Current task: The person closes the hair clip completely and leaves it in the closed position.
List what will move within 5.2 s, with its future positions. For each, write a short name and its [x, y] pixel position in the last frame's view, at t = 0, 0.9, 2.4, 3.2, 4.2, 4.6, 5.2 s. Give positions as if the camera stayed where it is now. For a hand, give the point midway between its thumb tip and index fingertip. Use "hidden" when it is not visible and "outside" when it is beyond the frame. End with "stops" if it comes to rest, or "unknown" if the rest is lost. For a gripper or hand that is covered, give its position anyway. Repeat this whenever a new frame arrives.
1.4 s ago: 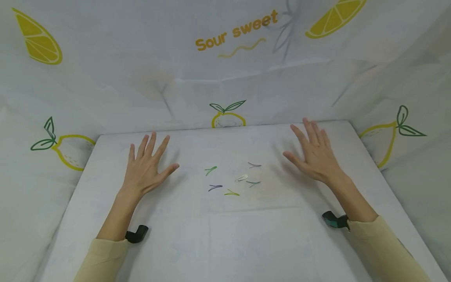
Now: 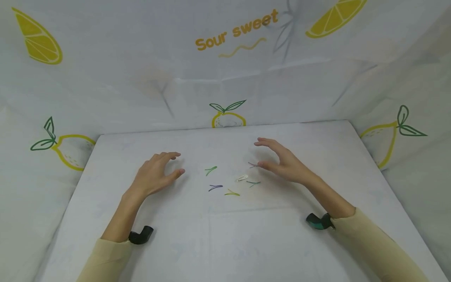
left hand: [185, 164] [193, 172] [209, 173] [211, 174] [211, 175] [210, 173] [210, 168]
right hand: [262, 155] [244, 159] [221, 165] [219, 168] [219, 170] [219, 170] [219, 164]

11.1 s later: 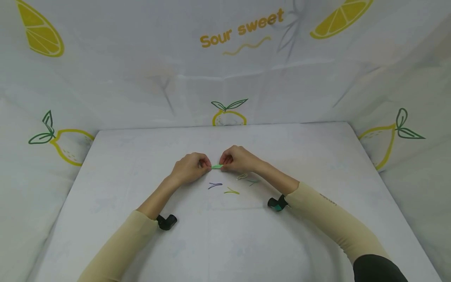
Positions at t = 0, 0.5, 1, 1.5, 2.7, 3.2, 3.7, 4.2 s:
left hand: [214, 169] [215, 169] [215, 169] [214, 170] [213, 177] [215, 184] stops
right hand: [226, 168] [227, 169] [227, 168] [227, 168] [225, 172] [223, 181] [223, 186] [224, 186]

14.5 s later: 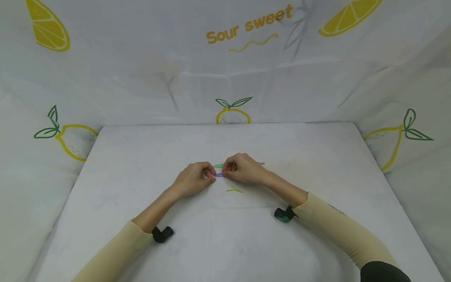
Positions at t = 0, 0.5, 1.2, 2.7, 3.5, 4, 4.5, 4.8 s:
left hand: [219, 179] [223, 180] [228, 185] [234, 192] [232, 190] [230, 184] stops
right hand: [229, 175] [232, 175] [237, 181] [246, 195] [244, 191] [242, 186] stops

